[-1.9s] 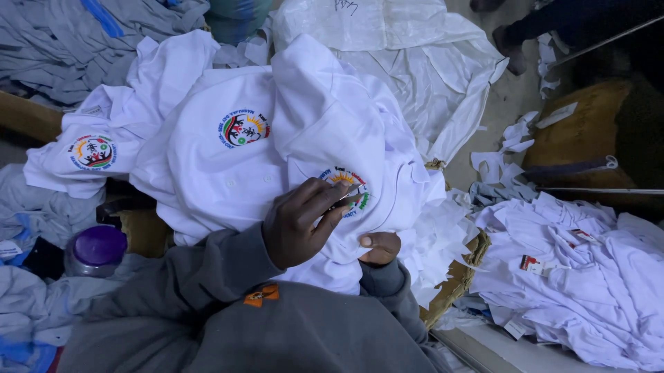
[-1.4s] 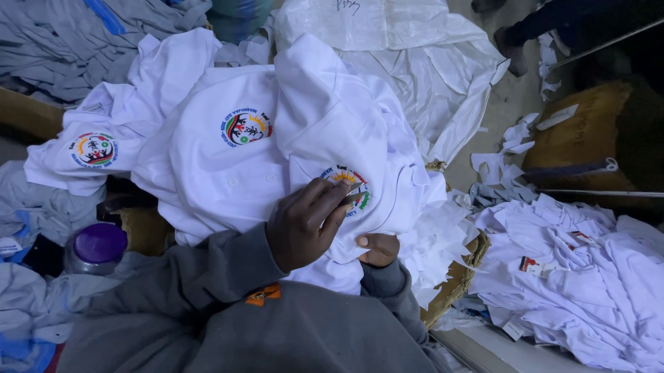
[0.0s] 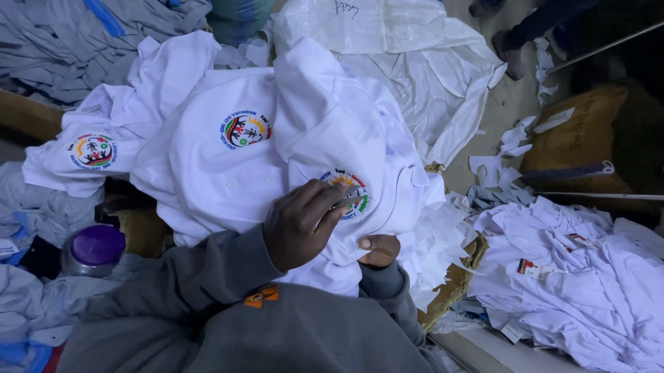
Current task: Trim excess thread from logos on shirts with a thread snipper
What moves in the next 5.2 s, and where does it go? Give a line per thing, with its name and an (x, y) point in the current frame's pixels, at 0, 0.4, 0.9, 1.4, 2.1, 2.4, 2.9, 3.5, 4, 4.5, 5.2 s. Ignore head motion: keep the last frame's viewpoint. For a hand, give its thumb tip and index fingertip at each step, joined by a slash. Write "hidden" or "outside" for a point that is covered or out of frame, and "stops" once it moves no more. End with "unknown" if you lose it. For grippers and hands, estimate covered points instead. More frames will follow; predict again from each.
red thread snipper: (348, 197) (347, 194) (331, 179) (330, 174) (327, 173) (332, 175) (334, 176) (338, 179) (336, 177) stops
left hand: (347, 204)/(350, 189) (346, 204)/(351, 186) (336, 181)/(348, 170) (338, 188)/(357, 176) (340, 192)/(349, 178) (344, 193)/(354, 181) (340, 183)/(346, 173) stops
right hand: (372, 260)/(371, 240) (372, 258)/(370, 237) (375, 258)/(374, 237) (378, 259)/(377, 236) (379, 257)/(378, 233) (379, 257)/(377, 232) (379, 258)/(377, 232) (378, 258)/(376, 230) (379, 256)/(376, 227) (376, 255)/(374, 225) (378, 253)/(375, 221)

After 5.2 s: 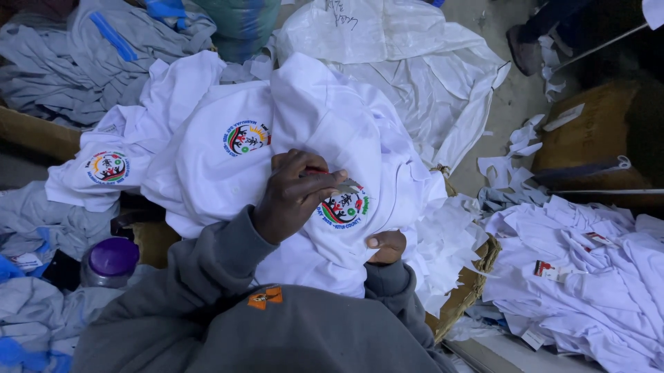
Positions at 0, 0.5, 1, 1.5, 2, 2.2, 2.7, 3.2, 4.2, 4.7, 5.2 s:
white shirt with embroidered logo: (338, 172) (338, 172) (339, 170) (341, 168) (336, 167) (354, 178) (340, 209) (336, 231) (336, 192) stops
red thread snipper: (328, 178) (332, 183) (335, 179) (360, 297) (324, 218) (257, 191) (264, 218) (258, 244) (315, 196) (322, 217) (331, 222)
left hand: (339, 186)/(346, 176) (338, 184)/(344, 179) (340, 180)/(347, 176) (373, 322)/(358, 310) (347, 230)/(375, 216) (276, 171)/(273, 130) (302, 209)/(309, 214) (294, 242)/(300, 231) (317, 201)/(322, 166) (324, 225)/(332, 202) (329, 231)/(335, 208)
right hand: (382, 256)/(377, 224) (378, 256)/(372, 223) (363, 258)/(354, 214) (373, 235)/(370, 188) (348, 258)/(346, 205) (341, 264)/(340, 209) (459, 221)/(449, 224) (371, 276)/(309, 217) (376, 199)/(363, 173) (374, 208)/(367, 186) (379, 210)/(370, 182)

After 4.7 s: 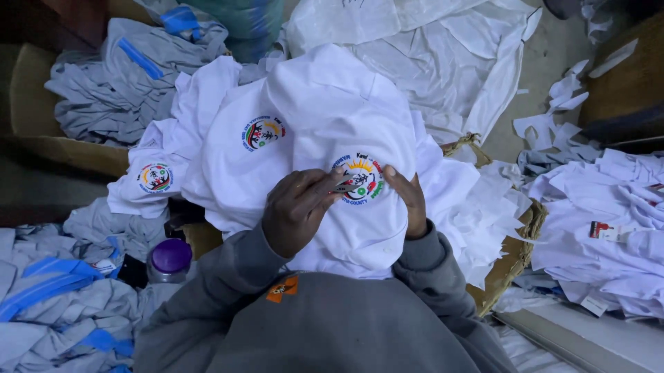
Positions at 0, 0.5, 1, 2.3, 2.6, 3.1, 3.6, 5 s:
left hand: (341, 193)/(345, 169) (347, 198)/(349, 175) (341, 198)/(342, 175) (341, 188)/(348, 167) (341, 186)/(348, 163) (348, 195)/(355, 179) (342, 189)/(348, 170) (343, 188)/(344, 168)

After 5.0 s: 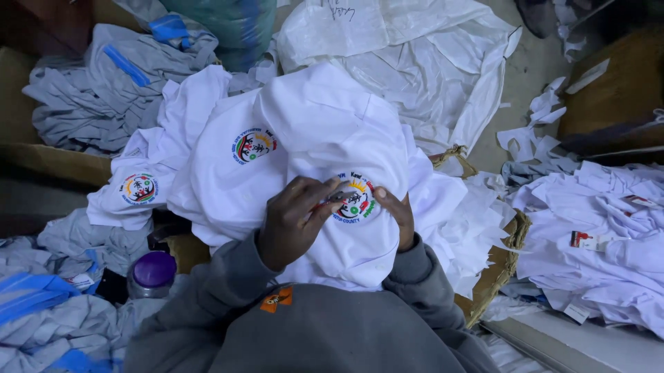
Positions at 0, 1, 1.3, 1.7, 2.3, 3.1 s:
left hand: (337, 201)/(338, 181) (343, 203)/(353, 190) (336, 204)/(337, 187) (340, 202)/(340, 184) stops
right hand: (391, 179)/(369, 164) (376, 191)/(378, 155) (379, 198)/(379, 160) (377, 200)/(370, 160) (377, 203)/(363, 160) (372, 205)/(354, 160)

